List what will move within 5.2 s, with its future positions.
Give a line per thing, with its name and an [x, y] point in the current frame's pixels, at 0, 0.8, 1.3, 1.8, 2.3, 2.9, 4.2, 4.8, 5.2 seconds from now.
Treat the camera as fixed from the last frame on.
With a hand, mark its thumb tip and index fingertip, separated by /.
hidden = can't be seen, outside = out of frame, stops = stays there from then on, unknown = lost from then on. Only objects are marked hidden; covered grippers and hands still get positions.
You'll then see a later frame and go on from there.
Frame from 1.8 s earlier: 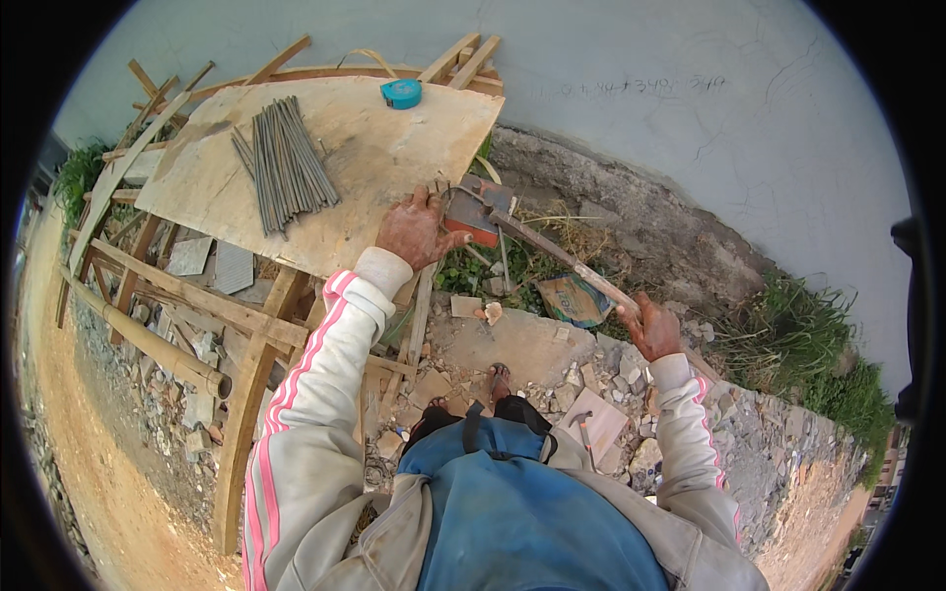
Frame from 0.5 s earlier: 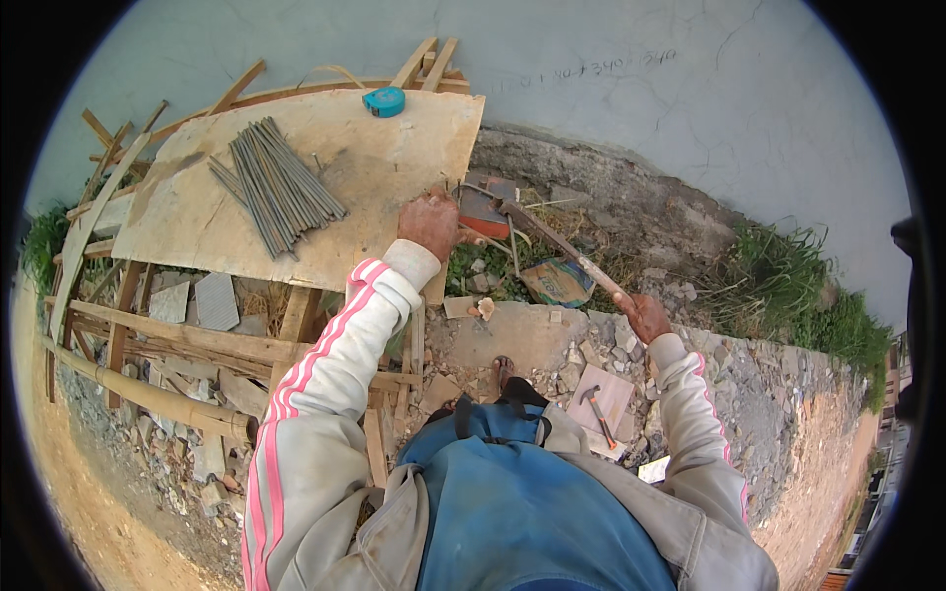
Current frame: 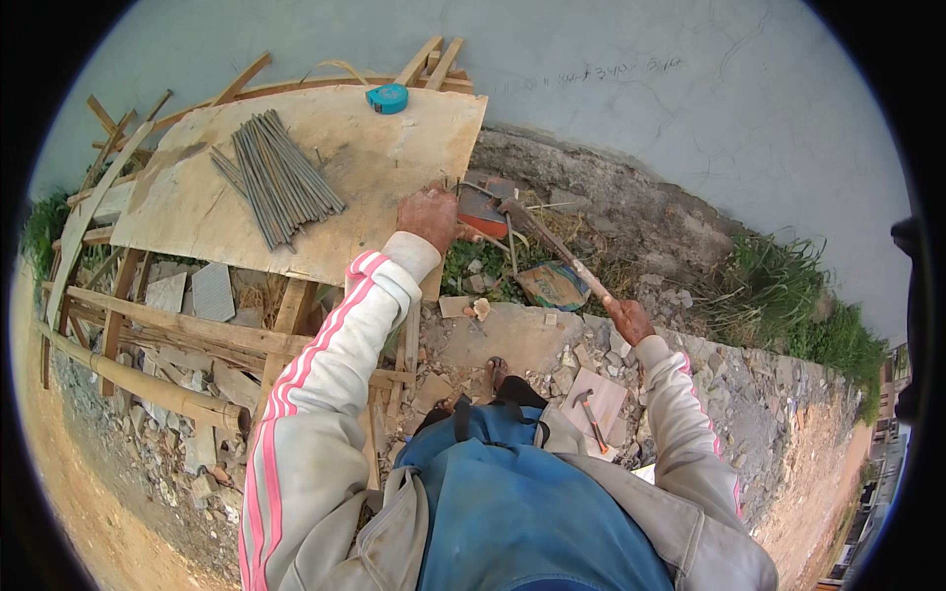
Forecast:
long rusty rebar bending wrench: [582, 273] [586, 265] [573, 272] [576, 272] [573, 292] [567, 296] [572, 264] [492, 214] [507, 194]
bent rebar stirrup: [491, 204] [482, 200] [475, 203] [482, 204] [482, 199] [484, 201] [475, 213] [462, 221] [472, 213]
left hand: [473, 239]/[440, 209] [468, 243]/[433, 208] [455, 246]/[426, 209] [467, 243]/[431, 206] [473, 239]/[437, 204] [473, 237]/[440, 204] [443, 207]/[433, 194] [428, 216]/[422, 212] [433, 215]/[423, 212]
right hand: [603, 297]/[613, 321] [624, 298]/[633, 303] [643, 332]/[652, 339] [644, 340]/[658, 349] [626, 374]/[643, 387] [619, 394]/[625, 408] [597, 376]/[604, 391] [488, 259]/[486, 272] [507, 243]/[509, 253]

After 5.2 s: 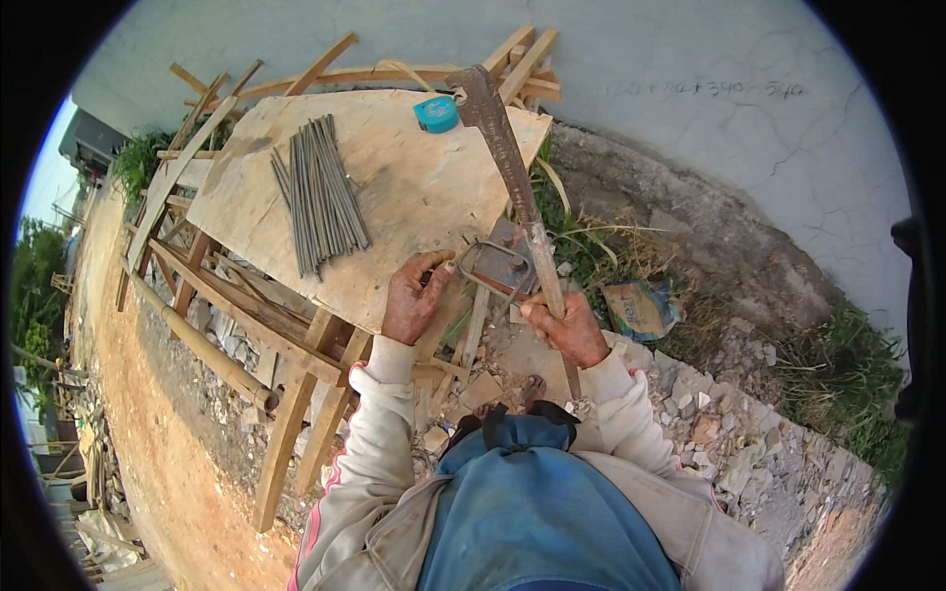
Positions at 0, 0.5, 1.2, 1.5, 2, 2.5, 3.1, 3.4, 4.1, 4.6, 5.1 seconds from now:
long rusty rebar bending wrench: [541, 251] [528, 250] [503, 178] [498, 187] [528, 195] [663, 300] [661, 256] [658, 240] [653, 242] [653, 238] [653, 247]
left hand: [451, 268]/[449, 256] [445, 231]/[461, 228] [461, 266]/[453, 272] [461, 270]/[453, 272] [462, 268]/[455, 263] [469, 273]/[469, 249] [473, 273]/[472, 254] [473, 274]/[473, 254] [464, 272]/[468, 248] [468, 271]/[471, 251] [464, 271]/[467, 257]
right hand: [525, 311]/[528, 319] [532, 299]/[536, 300] [533, 243]/[537, 242] [533, 246]/[534, 241] [559, 251]/[575, 243] [685, 323]/[698, 322] [678, 265]/[702, 256] [676, 248]/[698, 236] [672, 246]/[697, 234] [670, 244]/[695, 228] [672, 254]/[695, 238]

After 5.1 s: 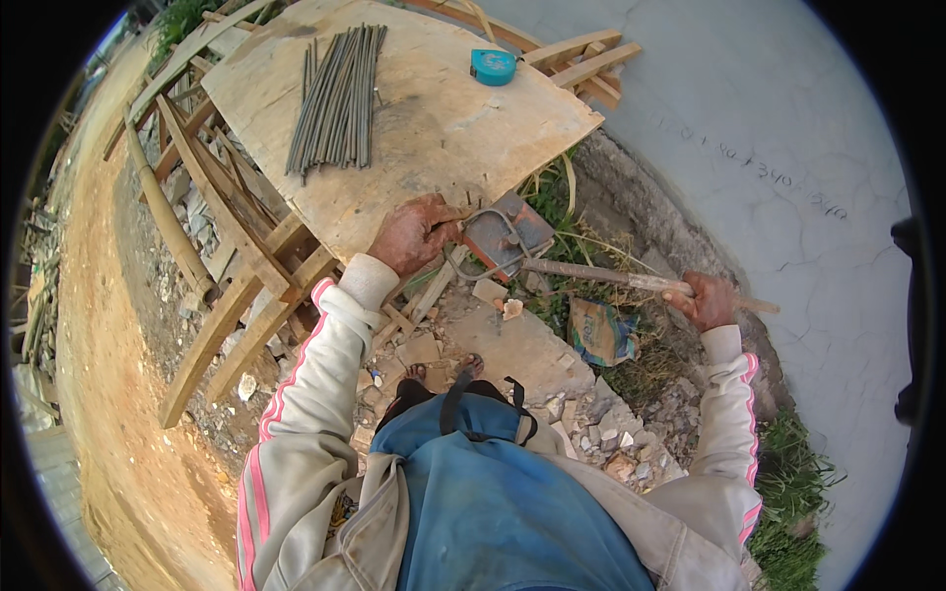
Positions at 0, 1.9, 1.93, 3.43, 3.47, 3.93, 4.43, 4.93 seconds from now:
long rusty rebar bending wrench: [646, 282] [546, 383] [551, 381] [522, 373] [515, 374] [519, 370] [583, 311] [583, 281]
bent rebar stirrup: [488, 242] [494, 238] [499, 234] [507, 231] [506, 231] [507, 234] [508, 236] [497, 227]
left hand: [453, 228]/[461, 216] [475, 223]/[475, 214] [476, 222]/[476, 212] [478, 219]/[490, 203] [478, 218]/[490, 203] [476, 221]/[479, 206] [486, 216]/[493, 219] [456, 223]/[469, 219]
right hand: [662, 298]/[688, 293] [539, 428]/[555, 437] [541, 431]/[557, 437] [476, 514]/[478, 532] [467, 513]/[468, 531] [466, 501]/[473, 521] [510, 449]/[510, 462] [528, 426]/[528, 446]

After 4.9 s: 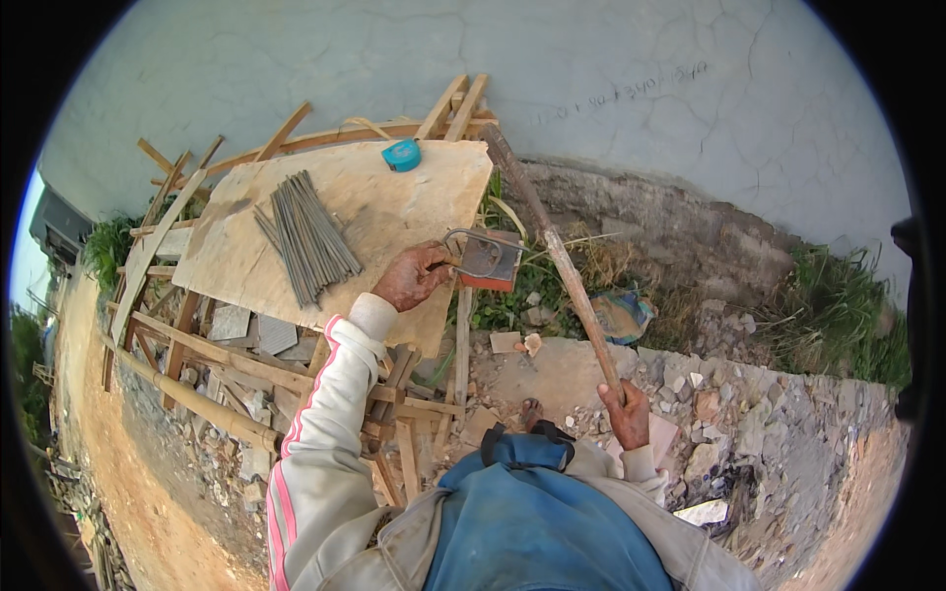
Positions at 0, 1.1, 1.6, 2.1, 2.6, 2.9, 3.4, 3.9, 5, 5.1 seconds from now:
long rusty rebar bending wrench: [562, 257] [624, 328] [585, 310] [481, 214] [483, 205] [517, 236] [517, 250] [565, 259] [594, 331] [595, 327]
left hand: [450, 271]/[456, 263] [485, 287]/[446, 260] [490, 292]/[464, 278] [480, 300]/[468, 283] [467, 282]/[450, 257] [465, 274]/[461, 247] [498, 300]/[492, 287] [499, 306]/[487, 293] [505, 294]/[496, 296] [505, 294]/[497, 295]
right hand: [600, 387]/[612, 405] [608, 402]/[618, 410] [583, 342]/[596, 339] [513, 259]/[522, 263] [520, 257]/[523, 261] [523, 298]/[527, 303] [506, 301]/[512, 310] [581, 314]/[581, 320] [624, 363]/[638, 378] [626, 360]/[639, 377]

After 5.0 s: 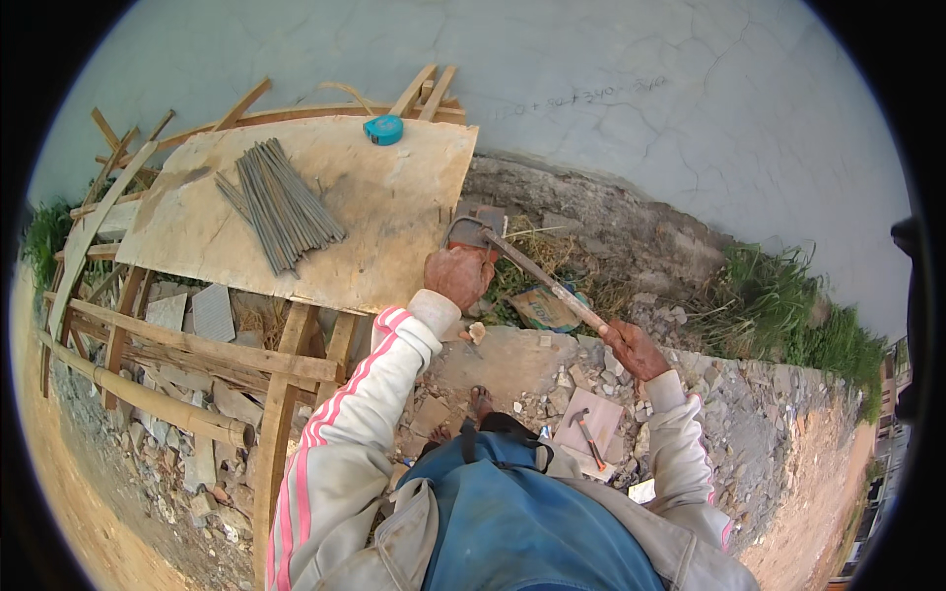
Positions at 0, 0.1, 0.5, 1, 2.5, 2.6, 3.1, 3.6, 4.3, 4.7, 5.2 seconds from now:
long rusty rebar bending wrench: [571, 301] [571, 298] [569, 299] [558, 310] [560, 304] [560, 302] [556, 307] [560, 275] [519, 227] [507, 198] [466, 195]
left hand: [488, 266]/[476, 269] [488, 266]/[477, 269] [486, 266]/[477, 269] [485, 263]/[481, 259] [484, 256]/[479, 253] [483, 254]/[477, 251] [482, 253]/[476, 252] [440, 231]/[430, 228] [439, 239]/[434, 236] [435, 226]/[435, 239] [424, 247]/[415, 254]
right hand: [601, 329]/[611, 344] [603, 325]/[613, 343] [603, 325]/[613, 350] [584, 345]/[591, 359] [586, 330]/[592, 348] [585, 329]/[592, 348] [578, 337]/[588, 352] [558, 323]/[563, 322] [490, 264]/[481, 266] [497, 229]/[502, 240] [482, 231]/[481, 230]

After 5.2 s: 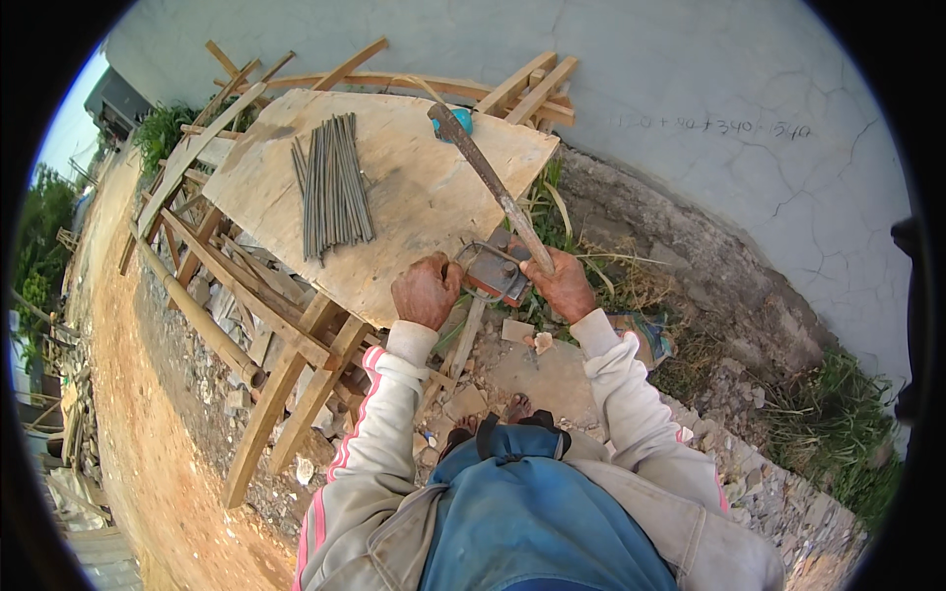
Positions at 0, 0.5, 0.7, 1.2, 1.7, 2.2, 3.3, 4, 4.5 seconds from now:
long rusty rebar bending wrench: [517, 219] [526, 226] [594, 261] [654, 284] [642, 237] [637, 235] [646, 260] stops
left hand: [453, 266]/[446, 269] [459, 261]/[454, 251] [460, 263]/[456, 251] [463, 265]/[458, 256] [464, 266]/[459, 256] [463, 264]/[458, 257] [464, 255]/[462, 246] stops
right hand: [522, 265]/[526, 262] [532, 268]/[540, 258] [591, 288]/[599, 282] [670, 295]/[680, 289] [652, 230]/[671, 227] [643, 224]/[666, 223] [662, 259]/[673, 259] [663, 247]/[676, 247] [660, 248]/[675, 253]

